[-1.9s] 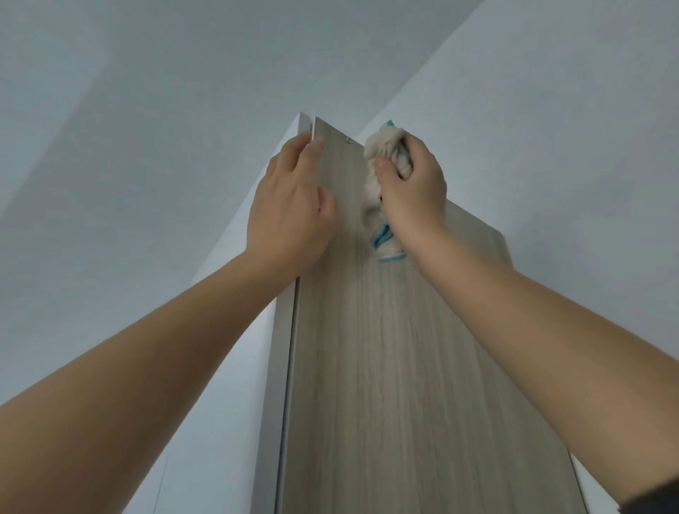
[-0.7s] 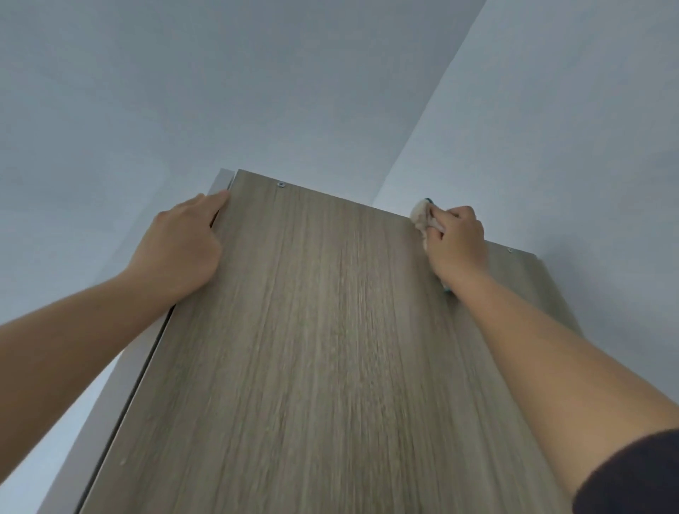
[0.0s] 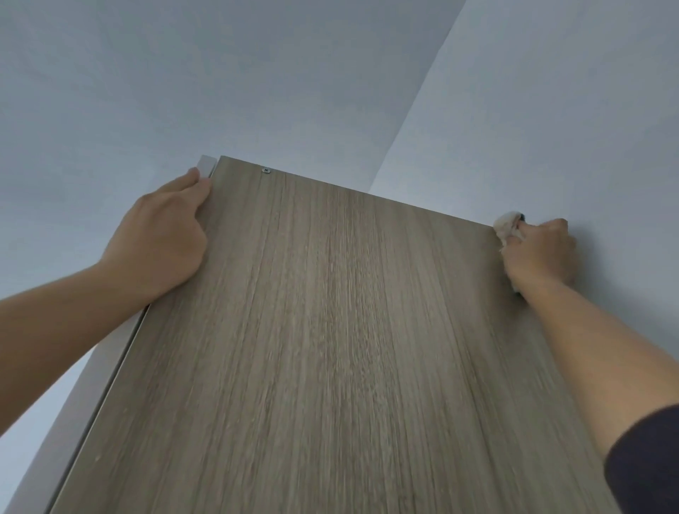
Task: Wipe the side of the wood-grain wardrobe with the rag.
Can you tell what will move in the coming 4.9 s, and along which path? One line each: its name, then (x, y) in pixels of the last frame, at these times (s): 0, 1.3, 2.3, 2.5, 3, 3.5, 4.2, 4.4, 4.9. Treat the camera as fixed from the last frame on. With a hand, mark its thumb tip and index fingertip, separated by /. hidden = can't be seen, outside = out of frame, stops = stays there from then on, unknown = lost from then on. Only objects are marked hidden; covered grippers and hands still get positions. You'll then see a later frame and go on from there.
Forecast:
cream rag with teal trim: (508, 231) (208, 218) (541, 299) (558, 310) (450, 290) (230, 287) (281, 314) (408, 327) (594, 410)
left hand: (179, 212)/(203, 170) (188, 212)/(208, 181) (166, 214)/(201, 182) (165, 212)/(201, 184) (161, 216)/(189, 180) (115, 295)/(143, 252) (95, 367)/(113, 302) (85, 391)/(106, 311) (83, 406)/(131, 319)
right hand: (515, 237)/(526, 235) (212, 231)/(208, 208) (543, 303)/(549, 300) (559, 315)/(590, 331) (454, 294)/(452, 275) (225, 313)/(230, 269) (291, 343)/(287, 297) (414, 351)/(415, 312) (608, 413)/(618, 417)

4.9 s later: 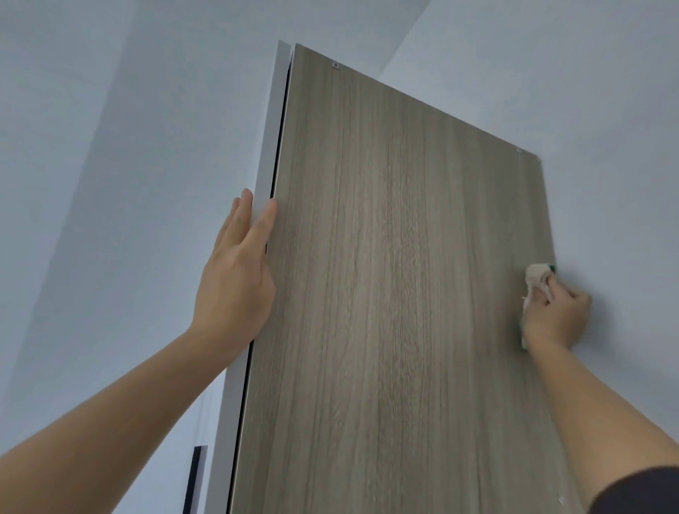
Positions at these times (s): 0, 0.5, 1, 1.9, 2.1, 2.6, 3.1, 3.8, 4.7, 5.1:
cream rag with teal trim: (538, 282) (484, 261) (321, 259) (369, 290) (457, 296) (552, 331) (551, 350) (321, 380) (392, 399) (557, 430)
left hand: (245, 249)/(266, 196) (248, 247)/(268, 195) (245, 241)/(258, 196) (238, 356)/(245, 297) (241, 364)/(248, 303) (233, 368)/(254, 307) (237, 365)/(258, 307) (224, 377)/(224, 321) (218, 426)/(216, 367) (218, 427)/(216, 369)
right hand: (546, 284)/(551, 287) (482, 273)/(492, 254) (329, 284)/(324, 247) (382, 309)/(379, 280) (461, 318)/(466, 289) (556, 335)/(557, 335) (558, 351)/(567, 364) (320, 412)/(332, 364) (396, 414)/(413, 377) (558, 430)/(561, 431)

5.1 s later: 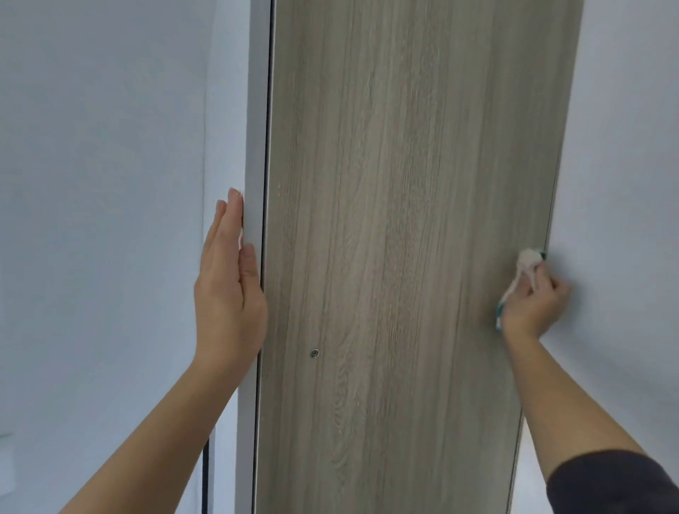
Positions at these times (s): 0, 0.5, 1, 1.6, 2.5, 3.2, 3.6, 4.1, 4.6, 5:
cream rag with teal trim: (527, 270) (501, 285) (326, 303) (322, 320) (523, 328) (404, 367) (299, 403) (313, 414) (444, 396) (506, 392)
left hand: (242, 248)/(232, 196) (242, 246)/(234, 197) (239, 267)/(226, 218) (236, 321)/(235, 277) (238, 331)/(226, 288) (235, 374)/(220, 332) (232, 412)/(240, 360) (243, 433)/(231, 382) (236, 438)/(222, 389) (239, 440)/(230, 394)
right hand: (529, 270)/(531, 271) (496, 291)/(507, 283) (329, 325)/(341, 288) (339, 343)/(331, 310) (522, 342)/(536, 320) (402, 397)/(412, 359) (306, 435)/(306, 390) (330, 439)/(317, 404) (450, 421)/(455, 383) (512, 412)/(518, 379)

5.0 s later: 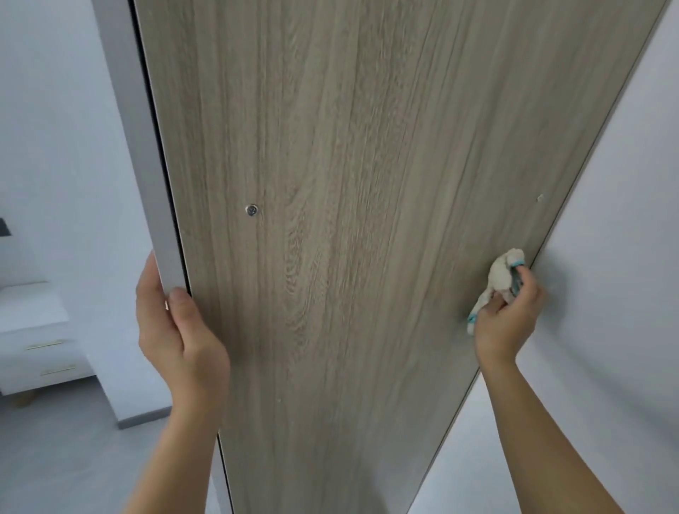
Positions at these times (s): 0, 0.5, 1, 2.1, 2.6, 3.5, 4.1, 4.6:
cream rag with teal trim: (501, 280) (487, 299) (349, 316) (339, 346) (479, 318) (409, 352) (256, 396) (280, 396)
left hand: (173, 297)/(161, 251) (175, 290)/(167, 253) (180, 297)/(164, 249) (201, 356)/(173, 308) (188, 358)/(165, 312) (191, 350)/(177, 315) (167, 420)/(188, 379) (194, 413)/(178, 375)
right hand: (501, 299)/(519, 267) (479, 315)/(504, 291) (341, 341)/(360, 309) (346, 362)/(350, 336) (477, 332)/(494, 310) (400, 363)/(420, 344) (248, 409)/(265, 382) (283, 412)/(291, 383)

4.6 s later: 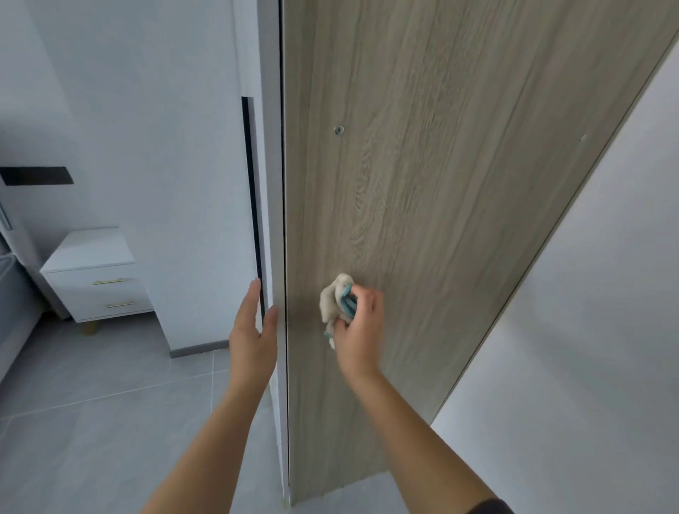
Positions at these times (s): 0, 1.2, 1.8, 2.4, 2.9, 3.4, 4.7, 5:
cream rag with teal trim: (336, 302) (495, 301) (348, 330) (309, 339) (430, 331) (487, 323) (295, 353) (341, 357)
left hand: (273, 306)/(258, 278) (271, 306)/(265, 285) (264, 307)/(268, 287) (271, 341)/(273, 318) (289, 345)/(263, 316) (285, 349)/(267, 316) (276, 345)/(269, 326) (278, 348)/(270, 325)
right hand: (338, 316)/(347, 290) (492, 306)/(503, 298) (346, 339)/(358, 324) (317, 354)/(317, 340) (430, 340)/(438, 329) (486, 332)/(500, 321) (310, 359)/(302, 348) (353, 362)/(348, 348)

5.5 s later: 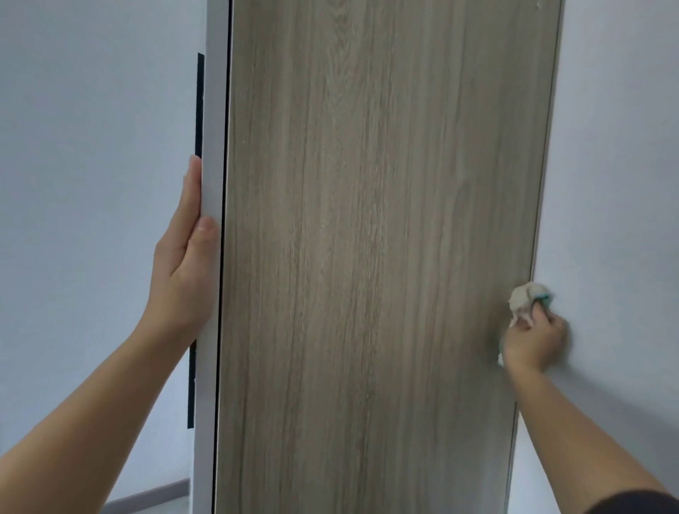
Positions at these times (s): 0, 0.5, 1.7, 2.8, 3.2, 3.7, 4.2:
cream rag with teal trim: (526, 304) (422, 300) (489, 331) (422, 311) (285, 353) (293, 387) (510, 342)
left hand: (208, 219)/(198, 167) (207, 219)/(195, 169) (206, 219)/(191, 165) (207, 218)/(192, 165) (202, 252)/(190, 197) (199, 314)/(193, 266) (205, 317)/(191, 267)
right hand: (525, 310)/(523, 306) (422, 325)/(435, 289) (491, 342)/(496, 329) (421, 333)/(432, 300) (303, 371)/(294, 341) (317, 375)/(307, 369) (515, 352)/(516, 335)

